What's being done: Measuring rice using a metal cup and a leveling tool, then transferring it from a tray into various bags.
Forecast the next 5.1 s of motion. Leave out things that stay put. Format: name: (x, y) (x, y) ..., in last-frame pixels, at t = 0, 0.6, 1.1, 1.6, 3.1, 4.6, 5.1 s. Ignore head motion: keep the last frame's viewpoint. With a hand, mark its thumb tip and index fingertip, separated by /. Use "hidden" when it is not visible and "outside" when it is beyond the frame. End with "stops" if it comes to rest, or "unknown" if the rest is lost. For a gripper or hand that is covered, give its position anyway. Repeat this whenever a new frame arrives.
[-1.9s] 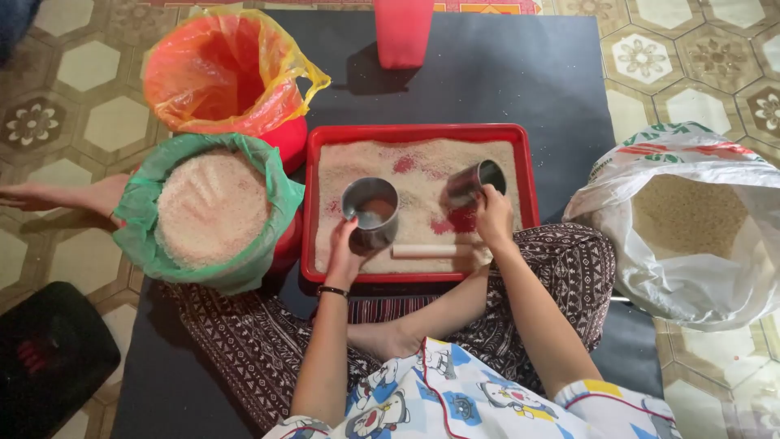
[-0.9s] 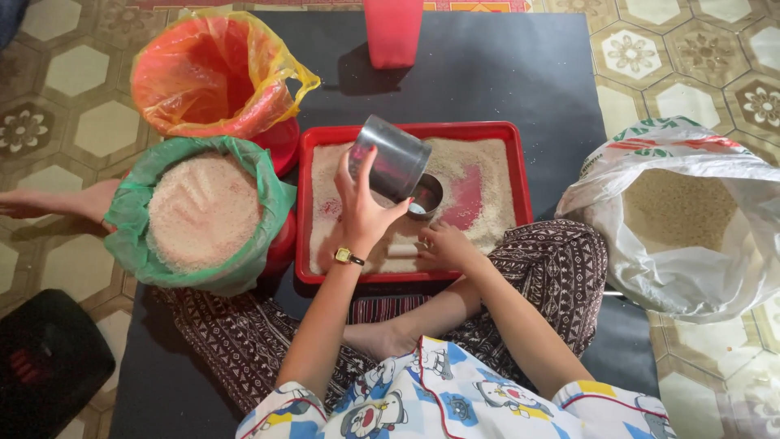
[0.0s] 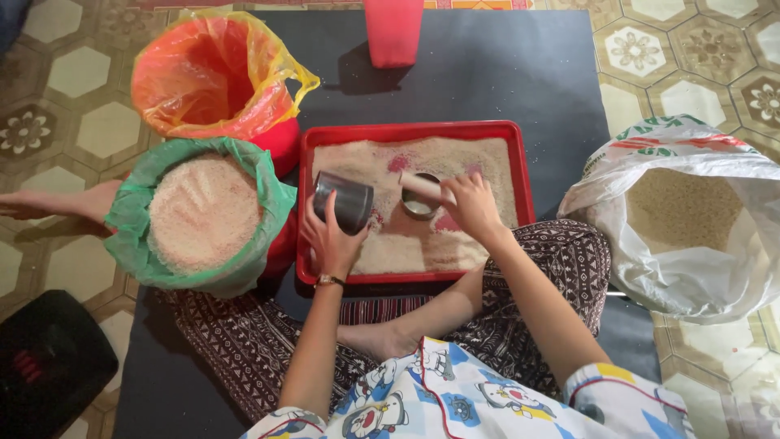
large dark metal cup: (342, 201) (337, 207) (330, 210) (330, 210) (330, 210) (336, 202) (366, 205)
small shiny metal cup: (422, 198) (422, 198) (418, 194) (423, 193) (187, 209) (398, 239) (446, 211)
white leveling stick: (433, 190) (421, 229) (428, 259) (430, 257) (418, 260) (452, 180) (452, 180)
left hand: (368, 228)/(336, 190) (367, 205)/(340, 184) (432, 217)/(401, 176) (438, 215)/(414, 169) (139, 230)/(165, 191) (366, 222)/(324, 191) (394, 229)/(359, 193)
right hand: (443, 204)/(444, 189) (438, 235)/(433, 223) (426, 258)/(426, 253) (428, 259)/(427, 254) (427, 262)/(424, 255) (416, 257)/(411, 258) (451, 218)/(455, 227)

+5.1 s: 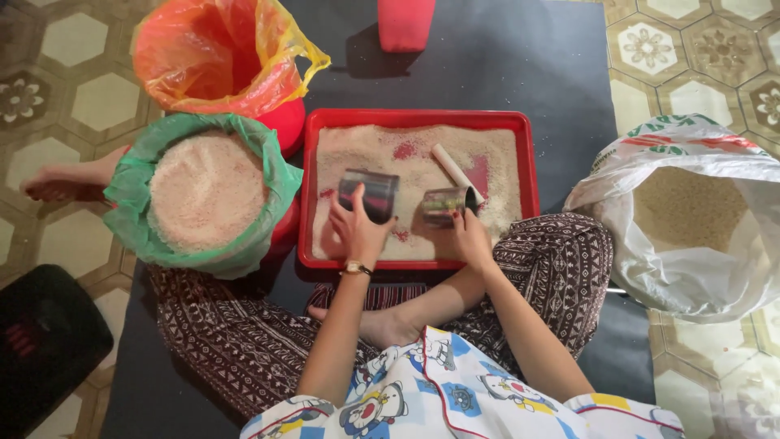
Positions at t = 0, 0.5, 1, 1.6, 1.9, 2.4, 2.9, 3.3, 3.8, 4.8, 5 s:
large dark metal cup: (368, 196) (368, 198) (358, 210) (363, 181) (372, 162) (401, 149) (376, 148) (346, 193) (341, 199) stops
small shiny metal cup: (450, 205) (451, 186) (419, 199) (423, 194) (423, 194) (423, 194) (423, 194) (423, 194) (423, 195) (195, 153) (185, 160)
white leveling stick: (457, 173) (457, 173) (457, 173) (457, 173) (461, 185) (461, 187) (452, 164) (415, 180) (432, 244) stops
left hand: (396, 221)/(362, 184) (373, 209)/(337, 200) (359, 216)/(327, 217) (377, 197)/(325, 182) (398, 191)/(353, 152) (411, 191)/(401, 148) (399, 190)/(371, 149) (371, 216)/(339, 181) (439, 213)/(417, 164) (141, 175)/(166, 148) (132, 179)/(166, 154)
right hand: (453, 213)/(457, 222) (451, 198)/(451, 199) (423, 221)/(422, 217) (466, 187)/(472, 181) (462, 204)/(476, 188) (469, 191)/(474, 189) (456, 180)/(463, 167) (429, 187)/(422, 171) (448, 253)/(447, 234) (440, 251)/(446, 235) (440, 252)/(445, 235)

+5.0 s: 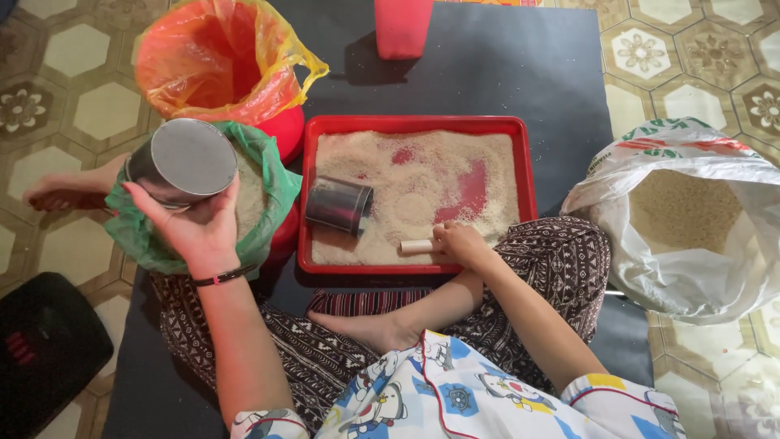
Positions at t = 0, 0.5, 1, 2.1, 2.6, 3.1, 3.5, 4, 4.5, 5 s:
small shiny metal cup: (183, 165) (192, 164) (390, 176) (689, 203) (665, 182) (693, 210) (663, 211) (717, 173) (514, 137) (647, 152)
left hand: (130, 184)/(164, 159) (136, 184)/(157, 167) (416, 196)/(365, 148) (254, 187)/(202, 163) (255, 191)/(206, 165) (259, 192)/(209, 167) stops
right hand: (437, 256)/(442, 239) (441, 245)/(439, 225) (441, 205)/(430, 198) (700, 229)/(740, 200) (634, 184)/(678, 155) (666, 222)/(702, 198) (697, 203)/(686, 214) (761, 183)/(750, 170) (489, 163)/(518, 129) (615, 165)/(649, 148)

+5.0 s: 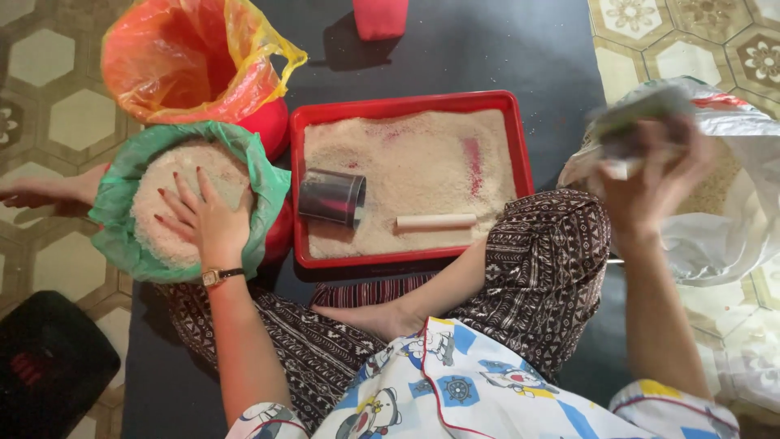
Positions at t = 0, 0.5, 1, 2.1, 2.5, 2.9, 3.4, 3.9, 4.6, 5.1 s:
small shiny metal cup: (640, 122) (710, 155) (662, 184) (618, 112) (543, 117) (699, 174) (701, 176) (649, 202) (703, 148) (512, 119)
right hand: (609, 137)/(642, 118) (679, 161)/(748, 144) (637, 190)/(662, 169) (580, 143)/(642, 100) (521, 153)/(532, 127) (663, 190)/(722, 172) (682, 205)/(694, 168) (645, 179)/(662, 195) (724, 170)/(743, 154) (492, 149)/(517, 118)

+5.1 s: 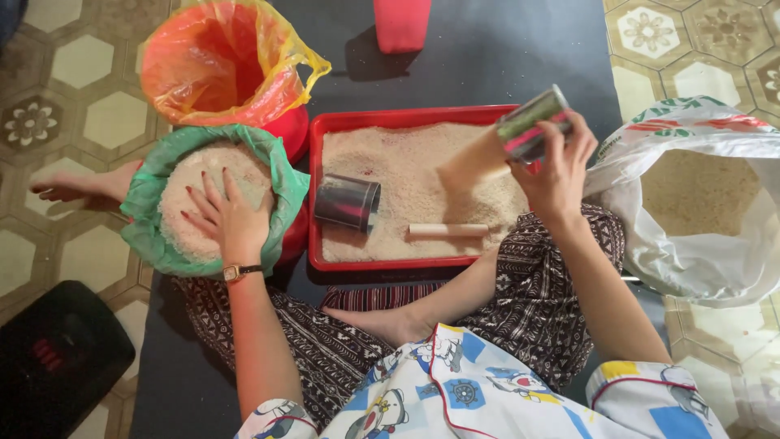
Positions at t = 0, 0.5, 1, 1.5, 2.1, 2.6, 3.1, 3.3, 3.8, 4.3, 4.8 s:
small shiny metal cup: (534, 124) (748, 175) (660, 170) (684, 200) (722, 190) (611, 126) (528, 116) (629, 130) (735, 187) (670, 199) (682, 195)
right hand: (512, 154)/(539, 123) (697, 200)/(774, 170) (640, 181)/(662, 145) (655, 211)/(705, 191) (758, 203)/(737, 188) (605, 158)/(647, 111) (520, 150)/(521, 122) (600, 160)/(623, 136) (707, 206)/(748, 169) (647, 210)/(677, 188) (716, 197)/(693, 188)

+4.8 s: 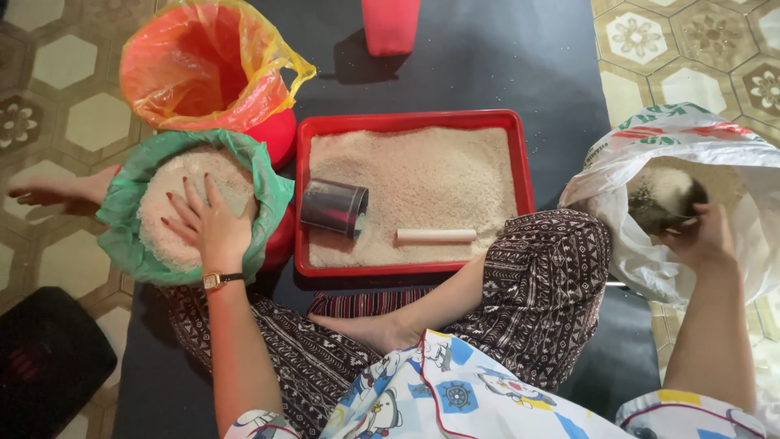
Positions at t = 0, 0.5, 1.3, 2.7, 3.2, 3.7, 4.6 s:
small shiny metal cup: (667, 201) (690, 160) (483, 166) (466, 157) (685, 181) (691, 186) (692, 197)
right hand: (698, 204)/(677, 194) (734, 177)/(714, 162) (464, 187)/(493, 155) (453, 186)/(472, 158) (637, 197)/(716, 192) (668, 189)/(729, 180) (663, 216)/(703, 185)

